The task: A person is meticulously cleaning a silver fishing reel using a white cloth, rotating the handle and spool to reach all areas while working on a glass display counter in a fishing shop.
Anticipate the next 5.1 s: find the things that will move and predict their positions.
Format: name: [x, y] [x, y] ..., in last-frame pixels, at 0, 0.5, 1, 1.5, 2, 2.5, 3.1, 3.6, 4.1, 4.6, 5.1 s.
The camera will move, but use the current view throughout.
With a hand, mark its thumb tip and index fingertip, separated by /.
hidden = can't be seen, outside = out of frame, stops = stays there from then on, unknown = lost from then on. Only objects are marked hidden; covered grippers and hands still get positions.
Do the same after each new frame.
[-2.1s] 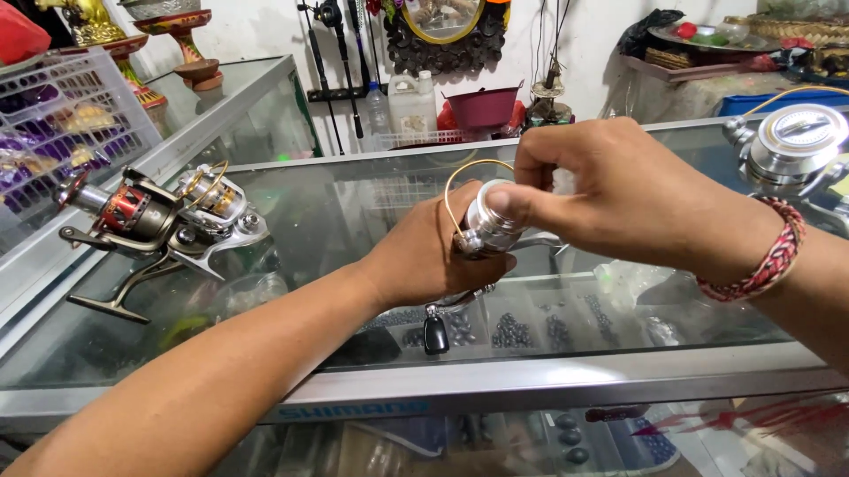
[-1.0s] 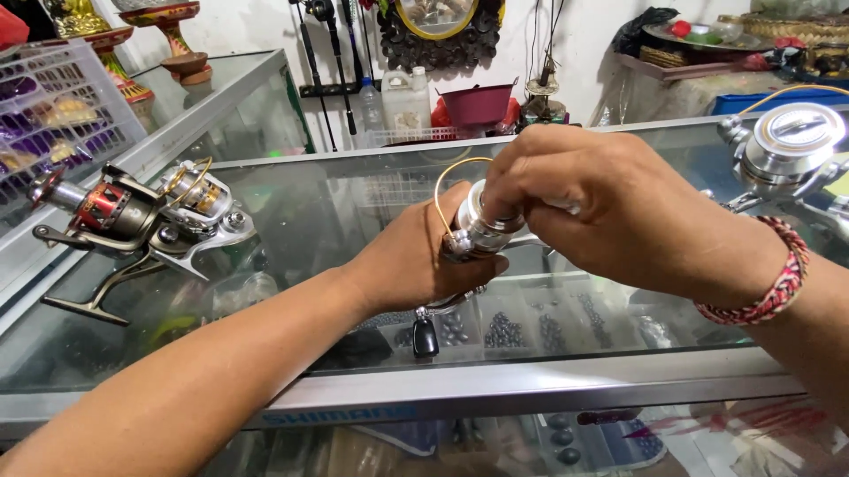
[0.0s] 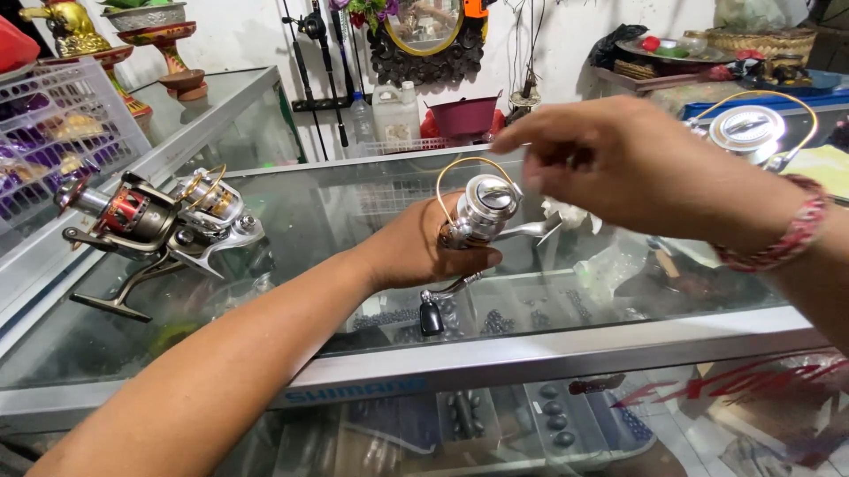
right hand: [529, 178]/[499, 163] [510, 180]/[489, 187] [508, 173]/[488, 187] [515, 194]/[490, 216] [492, 193]/[498, 189] [525, 194]/[501, 207] [521, 206]/[457, 190] [501, 219]/[446, 192] [496, 186]/[480, 181] [493, 195]/[488, 193] [505, 195]/[479, 181]

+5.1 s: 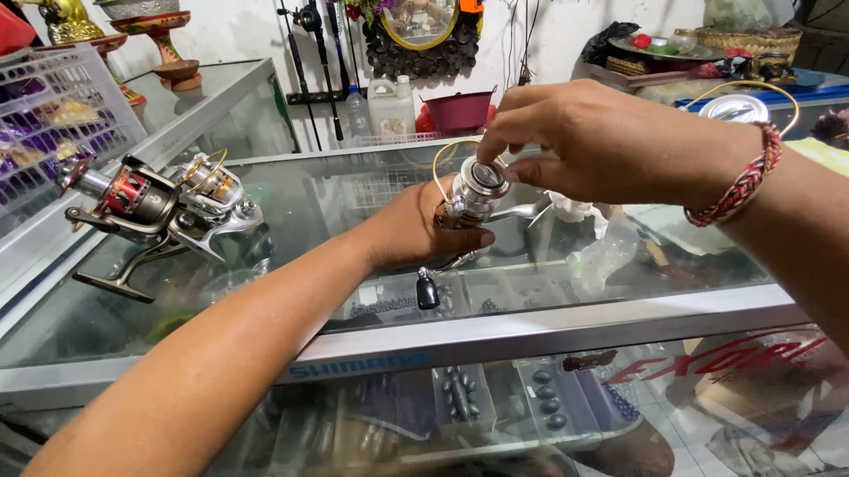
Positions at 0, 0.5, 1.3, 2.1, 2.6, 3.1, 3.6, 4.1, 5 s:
right hand: [507, 176]/[482, 162] [506, 182]/[509, 175] [482, 160]/[520, 177] [562, 392]/[587, 378] [495, 166]/[463, 158] [486, 152]/[512, 169] [469, 163]/[522, 172] [490, 171]/[516, 175] [489, 191]/[476, 159]

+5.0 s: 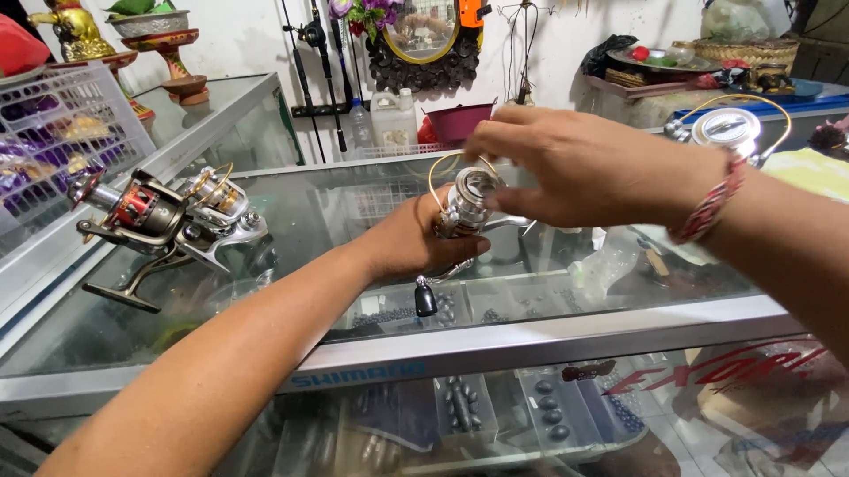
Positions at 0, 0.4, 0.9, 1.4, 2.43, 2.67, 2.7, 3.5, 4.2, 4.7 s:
crumpled white cloth: [589, 235] [589, 235] [589, 235] [589, 235] [555, 220] [559, 202] [556, 201] [509, 194] [515, 187] [514, 190]
left hand: [486, 247]/[480, 214] [483, 245]/[470, 222] [485, 246]/[478, 217] [486, 246]/[472, 230] [474, 243]/[487, 187] [468, 235]/[492, 193] [466, 236]/[492, 195] [468, 234]/[485, 193] [480, 234]/[473, 187] [456, 240]/[476, 191]
right hand: [493, 203]/[480, 172] [469, 210]/[497, 178] [503, 212]/[478, 181] [517, 193]/[439, 196] [574, 235]/[560, 228] [567, 227]/[565, 212] [564, 225]/[562, 202] [500, 214]/[505, 191] [501, 207]/[521, 202] [499, 207]/[507, 189]

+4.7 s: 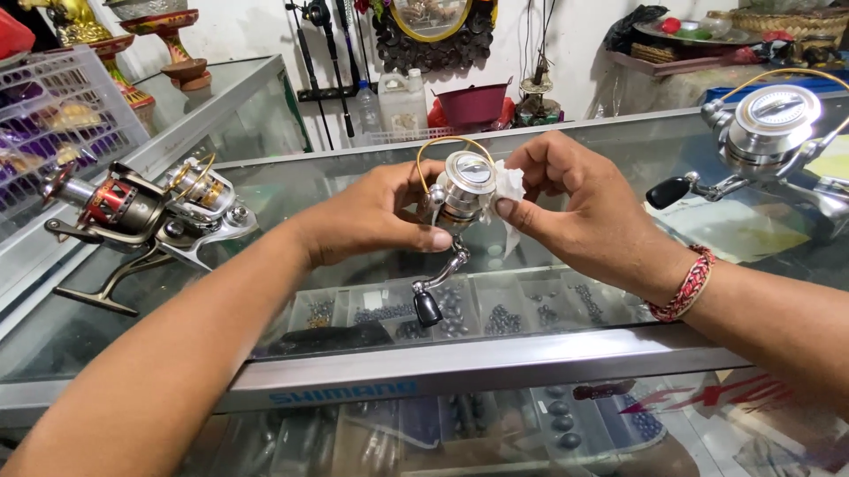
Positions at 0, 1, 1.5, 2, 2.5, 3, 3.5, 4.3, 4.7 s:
left hand: [448, 241]/[474, 183] [464, 237]/[464, 183] [459, 248]/[473, 183] [441, 234]/[455, 149] [422, 227]/[446, 133] [439, 247]/[457, 136] [434, 224]/[437, 109] [426, 194]/[438, 116] [430, 186]/[451, 130]
right hand: [499, 203]/[509, 181] [484, 198]/[479, 186] [490, 199]/[488, 198] [491, 198]/[507, 233] [497, 198]/[508, 228] [495, 198]/[508, 236] [496, 196]/[511, 233] [502, 198]/[513, 226] [503, 194]/[521, 224]

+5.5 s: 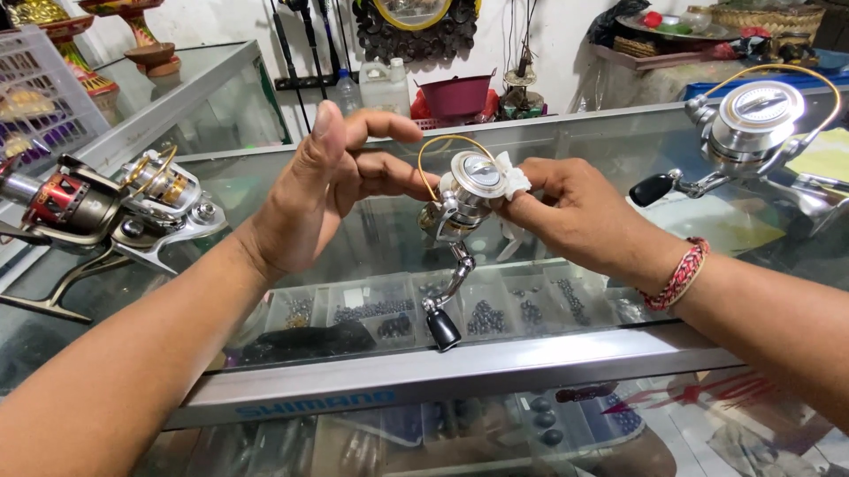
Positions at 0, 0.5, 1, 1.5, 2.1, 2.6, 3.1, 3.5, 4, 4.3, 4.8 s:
crumpled white cloth: [512, 180] [504, 185] [508, 179] [508, 176] [513, 181] [510, 192] [548, 175] [538, 201] stops
left hand: [329, 120]/[420, 144] [346, 129]/[431, 133] [356, 137]/[426, 110] [316, 108]/[398, 108] [369, 140]/[429, 131] [430, 208]/[440, 148] [469, 241]/[476, 199] [464, 236]/[470, 166] [463, 228]/[476, 174] [466, 224]/[477, 182] [468, 225]/[475, 182]
right hand: [492, 198]/[515, 225] [487, 200]/[495, 199] [494, 194]/[508, 211] [490, 189]/[507, 210] [501, 191]/[505, 187] [491, 201]/[495, 186] [563, 189]/[552, 166] [550, 172]/[526, 156] [492, 149]/[467, 158] [485, 162]/[461, 159] [487, 141]/[458, 147]

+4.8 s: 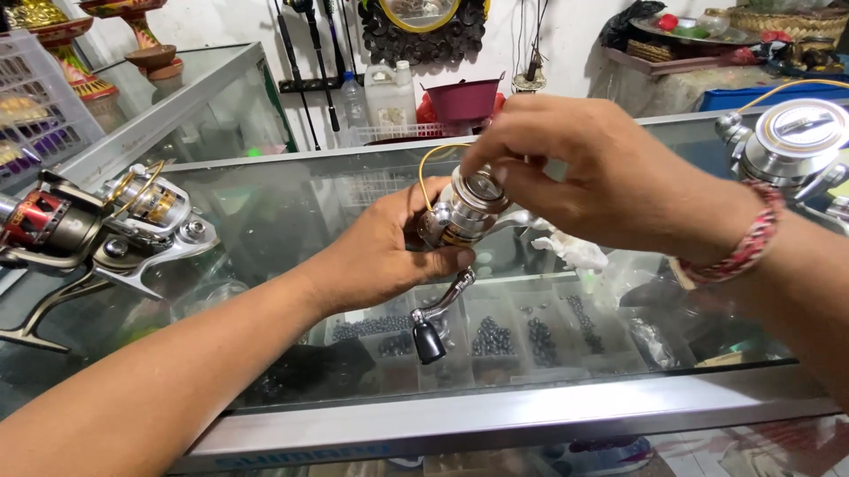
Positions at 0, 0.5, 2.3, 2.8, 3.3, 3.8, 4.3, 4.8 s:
silver spinning reel with gold bail and black handle knob: [463, 213] [460, 211] [528, 224] [712, 215] [765, 208] stops
small silver and gold spinning reel: [155, 215] [155, 215] [155, 215] [155, 215] [155, 215] [155, 215] [182, 208] [412, 221]
left hand: [476, 258]/[485, 207] [473, 259]/[484, 205] [524, 283]/[550, 214] [677, 277]/[698, 222] [719, 252]/[715, 151] [244, 190]/[190, 151] [219, 195]/[216, 160] [478, 210]/[433, 165]
right hand: [499, 165]/[467, 172] [483, 180]/[521, 188] outside/[821, 203] outside/[832, 228] unknown

